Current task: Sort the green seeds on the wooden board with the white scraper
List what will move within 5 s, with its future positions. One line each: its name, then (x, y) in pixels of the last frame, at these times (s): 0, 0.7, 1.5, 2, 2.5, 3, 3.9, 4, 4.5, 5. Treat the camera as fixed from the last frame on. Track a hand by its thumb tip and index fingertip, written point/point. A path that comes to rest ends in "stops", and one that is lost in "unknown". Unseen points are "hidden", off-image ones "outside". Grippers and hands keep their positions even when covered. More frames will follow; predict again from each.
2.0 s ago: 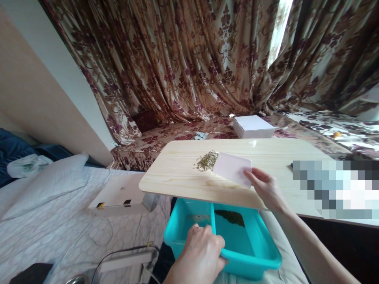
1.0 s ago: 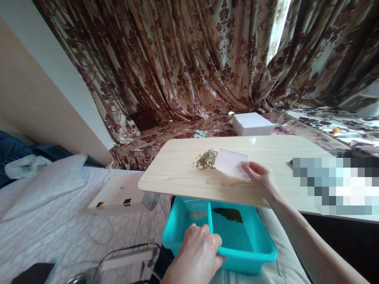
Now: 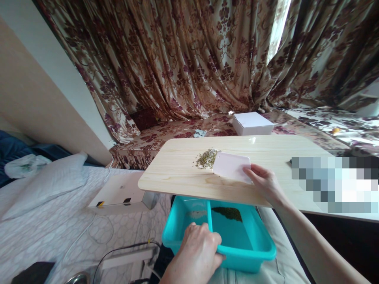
white plastic scraper: (232, 167) (225, 176) (232, 164) (228, 164) (229, 165) (227, 164) (225, 164) stops
teal two-compartment bin: (217, 232) (204, 227) (216, 231) (215, 231) (214, 231) (215, 231) (214, 232) (214, 231) (201, 227) (201, 226)
left hand: (221, 254)/(216, 253) (210, 246)/(204, 247) (220, 253)/(215, 252) (219, 253)/(215, 252) (219, 253)/(214, 252) (219, 254)/(214, 252) (219, 252)/(214, 252) (218, 251)/(213, 253) (206, 247)/(201, 247) (206, 245)/(201, 245)
right hand: (243, 167)/(240, 168) (238, 175)/(233, 175) (241, 163)/(239, 163) (238, 163)/(235, 163) (238, 164)/(236, 165) (237, 164)/(235, 164) (234, 163)/(232, 164) (234, 164)/(232, 164) stops

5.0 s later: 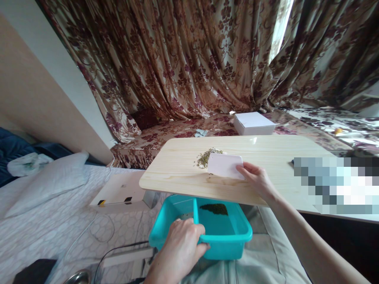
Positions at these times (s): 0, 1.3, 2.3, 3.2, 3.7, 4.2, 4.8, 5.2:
white plastic scraper: (226, 166) (250, 160) (243, 164) (228, 190) (246, 161) (240, 164) (232, 165) (227, 169)
teal two-compartment bin: (201, 226) (216, 232) (229, 233) (237, 236) (236, 235) (236, 236) (235, 236) (231, 234)
left hand: (206, 244)/(201, 245) (221, 254)/(216, 252) (236, 257)/(230, 253) (242, 255)/(234, 249) (241, 257)/(233, 253) (240, 256)/(232, 250) (239, 254)/(231, 251) (234, 254)/(225, 248)
right hand: (236, 166)/(233, 167) (263, 165)/(259, 162) (256, 168)/(252, 168) (244, 191)/(238, 187) (259, 165)/(255, 164) (252, 167)/(247, 167) (244, 167)/(240, 167) (239, 170)/(234, 170)

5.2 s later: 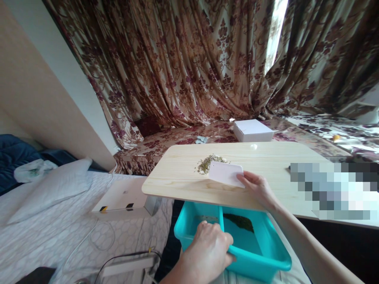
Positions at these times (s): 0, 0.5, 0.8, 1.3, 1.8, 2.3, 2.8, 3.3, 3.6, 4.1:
white plastic scraper: (226, 174) (217, 181) (214, 187) (242, 168) (250, 164) (246, 160) (243, 161) (243, 162) (243, 162) (250, 163)
teal two-compartment bin: (231, 238) (231, 238) (231, 239) (220, 237) (212, 236) (209, 236) (213, 235) (212, 234) (213, 233) (214, 231)
left hand: (234, 258)/(225, 252) (234, 257)/(225, 251) (234, 258)/(226, 252) (223, 255)/(216, 252) (217, 266)/(213, 258) (216, 266)/(213, 259) (217, 264)/(215, 261) (217, 258)/(214, 257) (218, 256)/(215, 256) (216, 250)/(214, 253)
right hand: (237, 175)/(233, 176) (229, 183)/(224, 184) (226, 188)/(220, 188) (253, 170)/(250, 171) (258, 170)/(258, 168) (256, 163)/(254, 164) (253, 165)/(251, 166) (255, 166)/(252, 166) (254, 166)/(251, 166) (262, 167)/(258, 167)

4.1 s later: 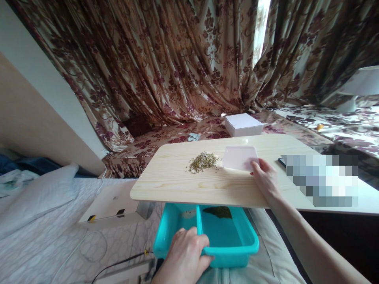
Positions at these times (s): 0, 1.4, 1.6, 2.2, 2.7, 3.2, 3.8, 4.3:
white plastic scraper: (240, 159) (234, 160) (233, 161) (233, 161) (231, 161) (235, 161) (236, 163) (232, 167)
right hand: (252, 162)/(249, 163) (245, 163)/(244, 165) (245, 163)/(243, 165) (244, 163)/(242, 164) (243, 163)/(241, 164) (247, 164)/(244, 163) (248, 168)/(245, 167) (242, 172)/(241, 171)

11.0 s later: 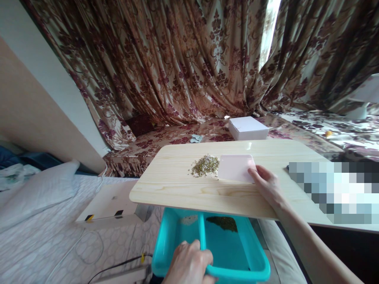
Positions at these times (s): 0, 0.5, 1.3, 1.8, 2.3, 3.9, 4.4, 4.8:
white plastic scraper: (237, 169) (235, 168) (234, 168) (232, 167) (234, 169) (218, 198) (243, 164) (239, 168)
teal two-compartment bin: (210, 245) (209, 246) (210, 246) (209, 247) (207, 245) (192, 242) (231, 250) (238, 252)
left hand: (211, 276)/(210, 273) (211, 277)/(211, 274) (211, 277)/(211, 276) (209, 278)/(210, 275) (207, 273)/(206, 273) (196, 265)/(194, 263) (235, 281)/(227, 273) outside/(235, 277)
right hand: (249, 169)/(250, 175) (247, 170)/(248, 175) (245, 170)/(247, 175) (244, 170)/(244, 174) (247, 171)/(248, 175) (233, 201)/(236, 205) (255, 170)/(254, 170) (252, 173)/(254, 177)

